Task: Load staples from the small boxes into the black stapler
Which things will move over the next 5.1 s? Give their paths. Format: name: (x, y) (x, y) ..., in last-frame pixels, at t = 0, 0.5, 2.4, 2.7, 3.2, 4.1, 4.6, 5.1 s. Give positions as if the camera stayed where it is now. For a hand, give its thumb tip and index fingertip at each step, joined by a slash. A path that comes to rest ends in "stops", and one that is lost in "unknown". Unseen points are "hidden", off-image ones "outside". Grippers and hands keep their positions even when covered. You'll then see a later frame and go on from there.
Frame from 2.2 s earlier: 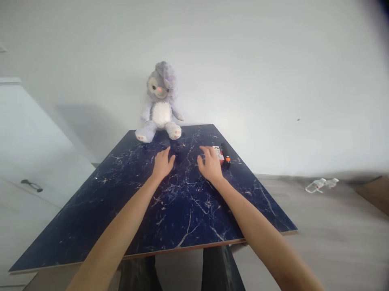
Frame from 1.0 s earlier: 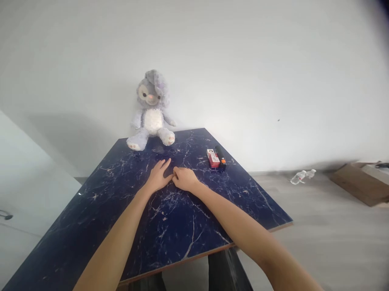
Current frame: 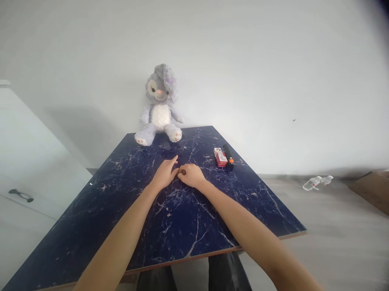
black stapler with orange button: (229, 157) (232, 165) (126, 170) (129, 168) (132, 172) (127, 176) (133, 172) (133, 172)
small red and white staple box: hidden hidden hidden (115, 174) (116, 173) (115, 176) (104, 169) (145, 179)
long red and white staple package: (220, 158) hidden hidden (119, 172) (122, 169) (120, 173) stops
left hand: (177, 169)/(179, 156) (179, 168)/(179, 158) (122, 172)/(126, 168) (116, 174)/(118, 170) (120, 178)/(119, 169) (116, 176)/(116, 175) (107, 171)/(106, 170) (138, 183)/(146, 173)
right hand: (181, 174)/(181, 175) (212, 152)/(209, 153) (144, 167)/(145, 159) (140, 173)/(144, 155) (151, 163)/(146, 159) (153, 169)/(149, 167) (162, 159)/(161, 158) (162, 174)/(163, 173)

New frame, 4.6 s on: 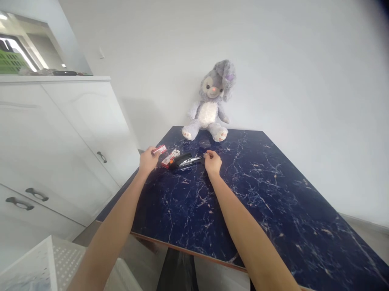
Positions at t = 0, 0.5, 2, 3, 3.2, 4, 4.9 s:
small red and white staple box: (159, 150) (198, 168) (204, 172) (190, 168) (184, 164) (188, 172) (188, 172)
left hand: (162, 152)/(160, 151) (188, 170)/(194, 163) (192, 168)/(194, 167) (188, 168)/(191, 159) (184, 163)/(186, 158) (177, 167)/(175, 151) (188, 167)/(184, 164)
right hand: (207, 154)/(206, 152) (210, 168)/(209, 167) (209, 168)/(208, 167) (202, 174)/(200, 168) (202, 168)/(203, 162) (202, 159)/(216, 148) (200, 163)/(203, 150)

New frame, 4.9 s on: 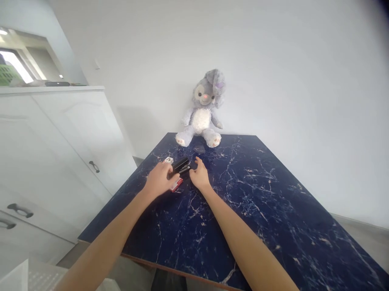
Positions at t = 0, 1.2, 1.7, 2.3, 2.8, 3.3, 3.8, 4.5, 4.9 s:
small red and white staple box: hidden (162, 169) hidden hidden (180, 167) (187, 188) (189, 181) (183, 179) (189, 176)
left hand: (179, 176)/(176, 173) (161, 172)/(163, 166) (169, 189)/(169, 180) (166, 175)/(170, 173) (175, 172)/(176, 166) (169, 168)/(171, 163) (175, 176)/(176, 170) (181, 180)/(178, 162) (176, 175)/(176, 165)
right hand: (193, 171)/(196, 157) (192, 172)/(191, 161) (192, 172)/(196, 157) (190, 176)/(189, 158) (193, 169)/(193, 157) (186, 174)/(185, 175) (186, 183)/(188, 177) (183, 184)/(182, 169) (190, 179)/(191, 173)

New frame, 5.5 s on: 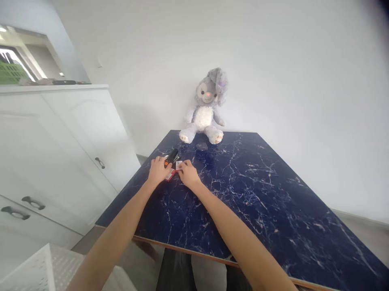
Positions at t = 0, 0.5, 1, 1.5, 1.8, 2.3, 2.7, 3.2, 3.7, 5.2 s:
left hand: (171, 163)/(168, 163) (159, 158)/(163, 159) (166, 165)/(171, 161) (212, 176)/(212, 171) (213, 177)/(214, 173) (214, 176)/(213, 165) (207, 177)/(213, 173) (201, 182)/(206, 180) (202, 178)/(205, 182) (207, 177)/(206, 179)
right hand: (181, 169)/(179, 166) (182, 173)/(180, 164) (217, 178)/(222, 169) (217, 179)/(218, 171) (219, 180)/(220, 169) (219, 182)/(217, 171) (210, 190)/(209, 180) (222, 180)/(226, 184) (233, 179)/(243, 183) (247, 169)/(236, 179)

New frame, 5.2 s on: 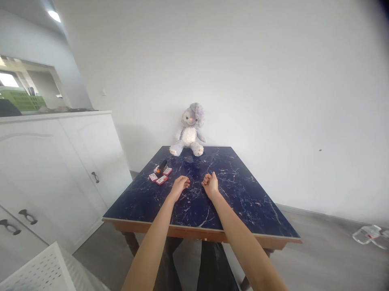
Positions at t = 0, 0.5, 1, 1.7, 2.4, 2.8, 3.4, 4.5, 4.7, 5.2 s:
black stapler with orange button: (161, 168) (161, 168) (161, 168) (165, 165) (183, 181) (181, 181) (181, 182) (178, 183) stops
small red and white staple box: (162, 179) (162, 179) (162, 179) (168, 186) (175, 194) stops
small red and white staple box: (167, 171) (167, 171) (167, 171) (169, 170) (186, 189) stops
long red and white staple package: (154, 175) (154, 175) (154, 175) (166, 177) (179, 178) (177, 179) (177, 179) (173, 182) stops
left hand: (188, 178)/(188, 181) (191, 181)/(191, 185) (192, 183)/(193, 184) (167, 171)/(159, 165) (176, 182)/(178, 178) (172, 181)/(177, 181) (172, 180)/(177, 179) (165, 182)/(171, 180) (166, 182)/(172, 181) (168, 183)/(173, 182)
right hand: (214, 171)/(207, 178) (202, 173)/(205, 182) (194, 177)/(200, 186) (194, 178)/(200, 186) (198, 178)/(197, 175) (194, 185)/(190, 182) (194, 186)/(191, 184) (197, 185)/(192, 186) (197, 186)/(192, 185) (202, 181)/(197, 180)

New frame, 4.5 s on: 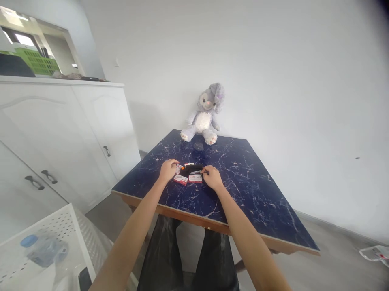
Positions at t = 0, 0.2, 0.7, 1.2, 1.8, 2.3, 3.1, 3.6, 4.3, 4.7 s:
small red and white staple box: (195, 179) (195, 179) (195, 179) (193, 178) (199, 167) (195, 166) (194, 168) (192, 171) (189, 167) (190, 165)
left hand: (173, 164)/(179, 163) (174, 165)/(180, 164) (177, 166)/(181, 166) (177, 165)/(181, 165) (176, 164)/(181, 163) (183, 165)/(185, 164) (184, 168)/(188, 161) (184, 170)/(191, 164) (181, 164)/(185, 161) (182, 162)/(186, 160)
right hand: (206, 173)/(202, 173) (207, 173)/(202, 172) (214, 170)/(208, 168) (195, 182)/(191, 174) (199, 173)/(200, 160) (199, 173)/(198, 164) (197, 174)/(197, 165) (194, 176)/(191, 168) (192, 174)/(193, 164) (195, 172)/(195, 164)

